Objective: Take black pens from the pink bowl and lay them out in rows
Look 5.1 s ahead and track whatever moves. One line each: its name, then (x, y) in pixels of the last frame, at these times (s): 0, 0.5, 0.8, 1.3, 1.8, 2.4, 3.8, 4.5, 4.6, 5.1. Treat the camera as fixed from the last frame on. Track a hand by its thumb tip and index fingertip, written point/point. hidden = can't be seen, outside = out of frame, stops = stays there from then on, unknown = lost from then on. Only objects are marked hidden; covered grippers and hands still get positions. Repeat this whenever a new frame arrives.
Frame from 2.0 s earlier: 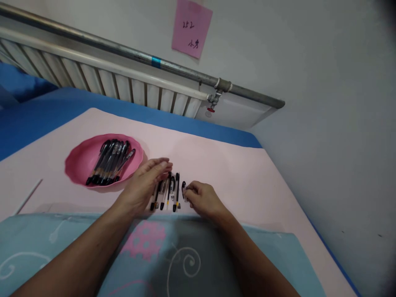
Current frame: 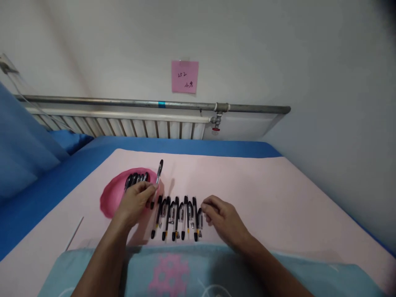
black pen with clear barrel: (157, 182) (192, 205) (190, 211) (190, 214) (191, 211) (192, 216) (200, 222) (204, 216) (208, 214) (213, 219)
black and clear pen cap: (160, 167) (181, 183) (176, 189) (159, 183) (162, 196) (161, 195) (166, 198) (150, 194) (145, 194) (150, 196)
left hand: (158, 185)/(155, 193) (184, 193)/(186, 193) (174, 186)/(179, 182) (156, 178)/(157, 178) (175, 189)/(179, 185) (175, 189)/(178, 189) (180, 192)/(184, 192) (158, 179)/(156, 182) (153, 177)/(150, 180) (160, 181)/(156, 184)
right hand: (203, 205)/(201, 210) (196, 214)/(193, 221) (198, 218)/(191, 226) (196, 225)/(198, 226) (196, 221)/(193, 229) (197, 214)/(191, 225) (195, 216)/(195, 223) (203, 215)/(205, 219) (208, 211)/(209, 216) (211, 211)/(208, 210)

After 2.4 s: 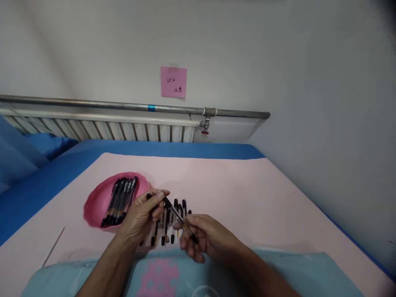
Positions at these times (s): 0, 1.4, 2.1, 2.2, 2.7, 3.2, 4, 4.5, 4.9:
black pen with clear barrel: (181, 219) (188, 224) (193, 218) (197, 216) (202, 220) (193, 222) stops
black and clear pen cap: (150, 199) (155, 202) (138, 199) (133, 199) (138, 200) (142, 201) (144, 202) (149, 204) (152, 204)
thin black ink refill: hidden hidden (160, 196) (153, 194) (160, 199) (163, 202) (167, 206) (174, 216) (186, 219)
left hand: (164, 192)/(167, 192) (169, 195)/(173, 195) (147, 183)/(145, 186) (141, 181)/(139, 184) (149, 185)/(145, 188) (153, 186)/(151, 189) (155, 187)/(153, 191) (162, 192)/(161, 195) (166, 193)/(165, 197)
right hand: (186, 216)/(180, 228) (183, 218)/(184, 225) (191, 216)/(193, 221) (196, 212)/(197, 217) (200, 213)/(197, 212) (197, 215)/(193, 215) (196, 223)/(194, 222) (191, 219)/(190, 224) (192, 226)/(191, 230)

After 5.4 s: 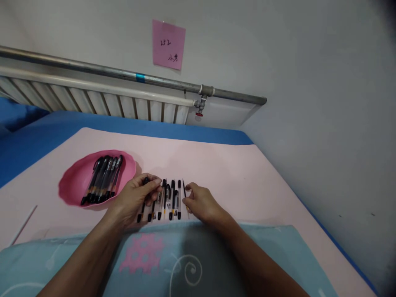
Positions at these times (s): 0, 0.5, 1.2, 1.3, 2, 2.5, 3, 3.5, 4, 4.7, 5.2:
black pen with clear barrel: hidden hidden hidden hidden hidden hidden hidden hidden hidden (158, 179) (169, 201)
black and clear pen cap: (146, 185) (150, 185) (159, 186) (160, 186) (169, 187) (186, 191) (185, 194) (185, 189) stops
black and clear pen cap: hidden hidden hidden hidden hidden hidden hidden hidden hidden (158, 159) (161, 176)
small metal pen tip cone: hidden hidden (177, 198) (182, 200) (183, 205) (183, 209) (183, 209) (183, 209) (183, 209) hidden hidden
left hand: (162, 179)/(159, 182) (165, 181)/(164, 185) (179, 189)/(173, 198) (176, 186)/(172, 196) (176, 187)/(174, 184) (150, 169)/(148, 164) (107, 158)/(103, 156) (112, 173)/(109, 174) (108, 170)/(97, 171) (157, 172)/(159, 173) (164, 174)/(170, 172)
right hand: (186, 199)/(183, 190) (184, 197)/(182, 196) (177, 200)/(176, 194) (182, 201)/(180, 198) (175, 199)/(176, 196) (190, 195)/(189, 194) (187, 193)/(185, 190) (188, 186)/(187, 189) (187, 187)/(186, 188) (179, 191)/(174, 193) (169, 207)/(169, 213)

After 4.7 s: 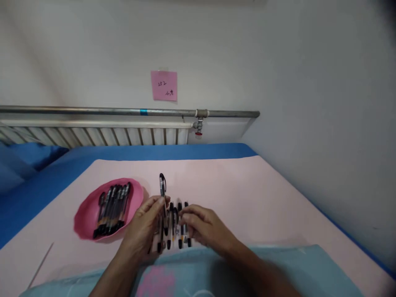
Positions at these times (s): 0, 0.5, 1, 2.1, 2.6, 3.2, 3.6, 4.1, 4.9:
black pen with clear barrel: (164, 204) (176, 227) (178, 230) (180, 228) (179, 226) (182, 224) (182, 219) (184, 225) (199, 223)
black and clear pen cap: (163, 184) (167, 201) (146, 213) (152, 221) (152, 220) (152, 219) (139, 211) (141, 213) (143, 214)
thin black ink refill: hidden hidden hidden hidden hidden hidden (165, 204) (160, 202) (156, 214)
left hand: (162, 197)/(165, 198) (169, 199)/(175, 196) (152, 195)/(156, 194) (163, 202)/(168, 201) (161, 199)/(167, 199) (160, 198)/(166, 197) (146, 193)/(147, 194) (152, 195)/(151, 195) (151, 196)/(149, 199)
right hand: (185, 215)/(181, 218) (176, 234)/(178, 240) (180, 236)/(179, 242) (180, 235)/(183, 236) (180, 225)/(180, 231) (181, 224)/(181, 231) (183, 224)/(186, 224) (184, 224)/(184, 229) (200, 220)/(197, 218)

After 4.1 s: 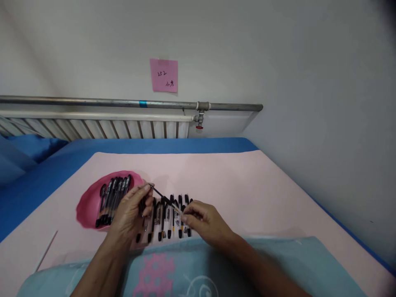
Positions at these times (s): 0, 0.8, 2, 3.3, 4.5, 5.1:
black pen with clear barrel: (184, 217) (199, 215) stops
black and clear pen cap: (142, 205) (146, 206) hidden (174, 225) (176, 225) (202, 200)
thin black ink refill: (161, 195) (156, 206) (169, 217) hidden (199, 216) (199, 216)
small metal pen tip cone: hidden hidden hidden (180, 215) (204, 228) (204, 228)
left hand: (153, 187)/(151, 187) (152, 188)/(149, 191) (179, 206)/(180, 205) (181, 213)/(184, 204) (180, 212)/(181, 201) (183, 204)/(181, 197)
right hand: (184, 216)/(184, 221) (200, 212)/(197, 210) (202, 207)/(199, 209) (187, 217)/(180, 216) (206, 217)/(203, 221) (203, 204)/(202, 204)

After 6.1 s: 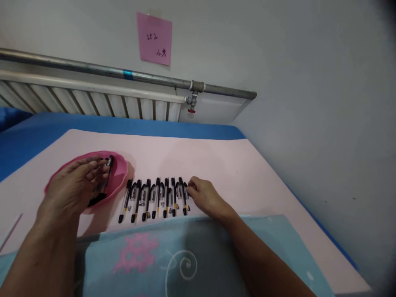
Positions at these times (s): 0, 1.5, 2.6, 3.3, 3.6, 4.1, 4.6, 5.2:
black pen with clear barrel: hidden (164, 190) (162, 226) (168, 197) (170, 191) (171, 200) (167, 202) (166, 199)
black and clear pen cap: hidden (164, 167) (175, 198) (116, 170) (134, 192) stops
left hand: (101, 163)/(98, 160) (162, 179)/(162, 183) (174, 192)/(174, 194) (118, 162)/(115, 161) (144, 174)/(147, 174) (152, 176)/(156, 176) (149, 173)/(152, 175) (147, 173)/(150, 175)
right hand: (190, 188)/(190, 191) (168, 199)/(164, 200) (167, 204)/(167, 197) (168, 202)/(174, 215) (170, 194)/(165, 203) (169, 196)/(164, 208) (168, 199)/(165, 208) (166, 198)/(165, 206)

